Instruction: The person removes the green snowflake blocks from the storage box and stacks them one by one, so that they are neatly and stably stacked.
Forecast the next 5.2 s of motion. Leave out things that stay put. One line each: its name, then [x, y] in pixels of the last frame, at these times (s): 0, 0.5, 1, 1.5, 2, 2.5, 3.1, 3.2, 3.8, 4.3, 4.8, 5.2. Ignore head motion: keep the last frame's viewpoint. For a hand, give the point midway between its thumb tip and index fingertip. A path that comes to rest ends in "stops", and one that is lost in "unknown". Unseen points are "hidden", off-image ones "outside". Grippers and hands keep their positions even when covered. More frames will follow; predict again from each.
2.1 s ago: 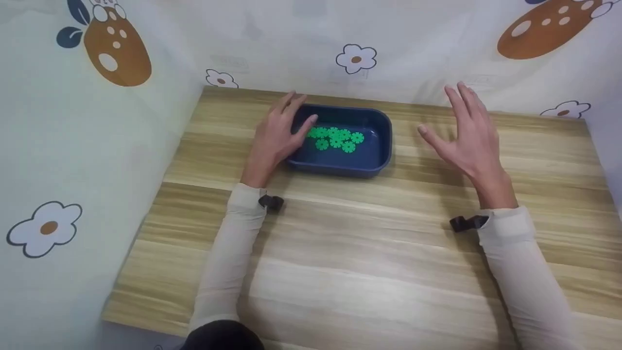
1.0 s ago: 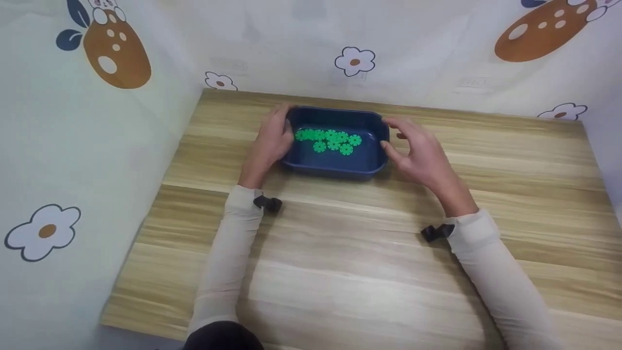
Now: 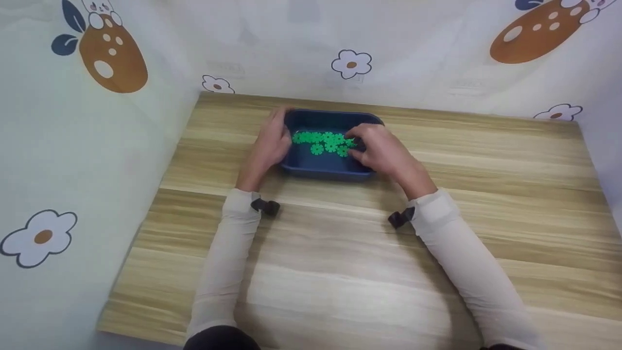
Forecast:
green snowflake block: [343, 151] [343, 151] [343, 151] [343, 151] [342, 151] [343, 145] [342, 135] [343, 132] [365, 131] [389, 137] [400, 147] [402, 156]
right hand: [343, 148] [336, 153] [335, 153] [335, 155] [334, 156] [334, 149] [335, 138] [337, 135] [357, 134] [381, 141] [394, 151] [395, 162]

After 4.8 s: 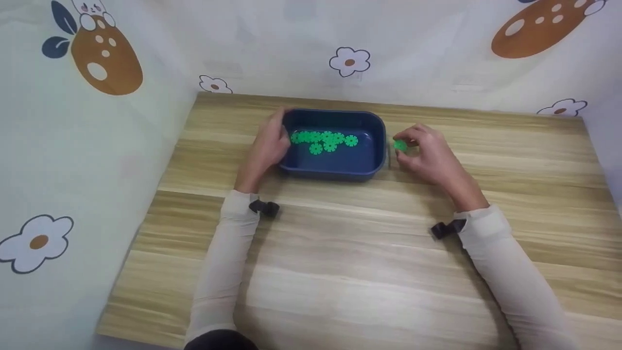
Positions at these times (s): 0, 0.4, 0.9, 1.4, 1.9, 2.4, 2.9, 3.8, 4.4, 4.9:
green snowflake block: [400, 146] [402, 155] stops
right hand: [394, 149] [396, 160] [395, 163] [395, 162] [390, 144] [375, 130] [352, 137] [342, 141] [344, 144] [345, 145]

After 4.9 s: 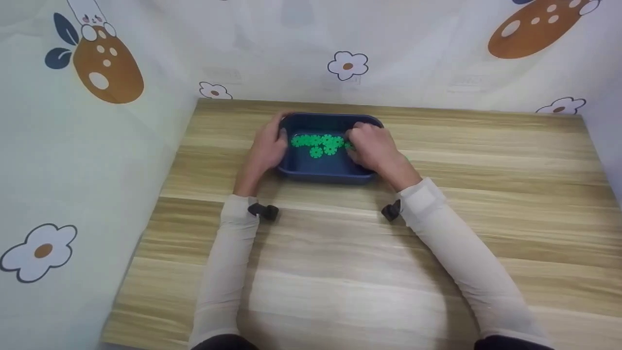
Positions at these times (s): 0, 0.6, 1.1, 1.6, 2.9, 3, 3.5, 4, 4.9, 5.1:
green snowflake block: [329, 150] [329, 150] [329, 150] [329, 150] [336, 150] [337, 150] [340, 146] [346, 141] [368, 142] [376, 140]
green snowflake block: [349, 146] hidden hidden hidden hidden hidden hidden hidden [366, 143] [366, 143]
right hand: [345, 148] [342, 142] [341, 145] [328, 151] [332, 150] [333, 151] [331, 151] [338, 147] [360, 148] [369, 146]

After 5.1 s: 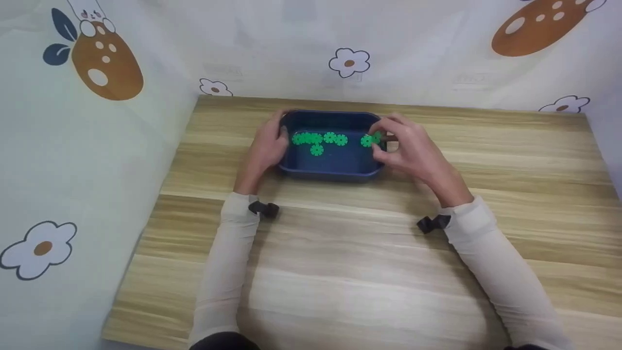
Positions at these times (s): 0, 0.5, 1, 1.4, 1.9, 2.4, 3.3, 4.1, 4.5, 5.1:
green snowflake block: [377, 138] [392, 136] [405, 147] [405, 155] stops
right hand: [370, 144] [385, 143] [399, 153] [398, 161] [398, 163] [398, 163] [398, 161] [385, 140] [364, 139] [354, 144]

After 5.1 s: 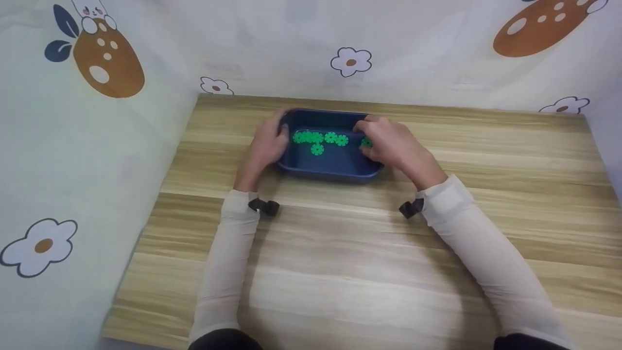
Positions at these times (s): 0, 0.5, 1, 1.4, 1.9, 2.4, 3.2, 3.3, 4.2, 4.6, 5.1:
green snowflake block: [342, 140] [342, 140] [342, 140] [342, 141] [343, 141] [343, 130] [355, 136] [360, 137] [397, 145] [406, 148] [405, 155]
right hand: [355, 144] [340, 143] [336, 143] [340, 147] [339, 145] [339, 135] [350, 141] [354, 143] [394, 150] [401, 153] [402, 160]

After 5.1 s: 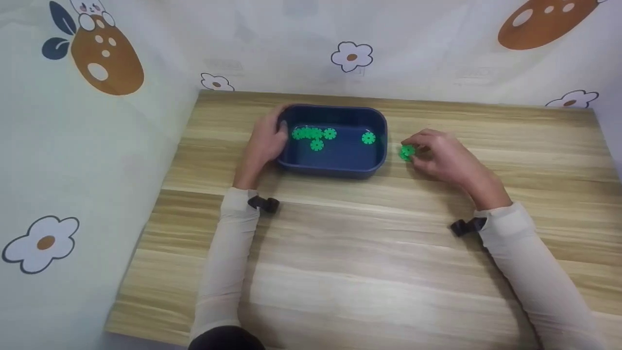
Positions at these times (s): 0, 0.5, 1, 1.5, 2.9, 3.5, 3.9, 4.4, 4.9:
right hand: [403, 156] [403, 157] [403, 157] [403, 157] [379, 132] [360, 136] [357, 140] [361, 140] [363, 141]

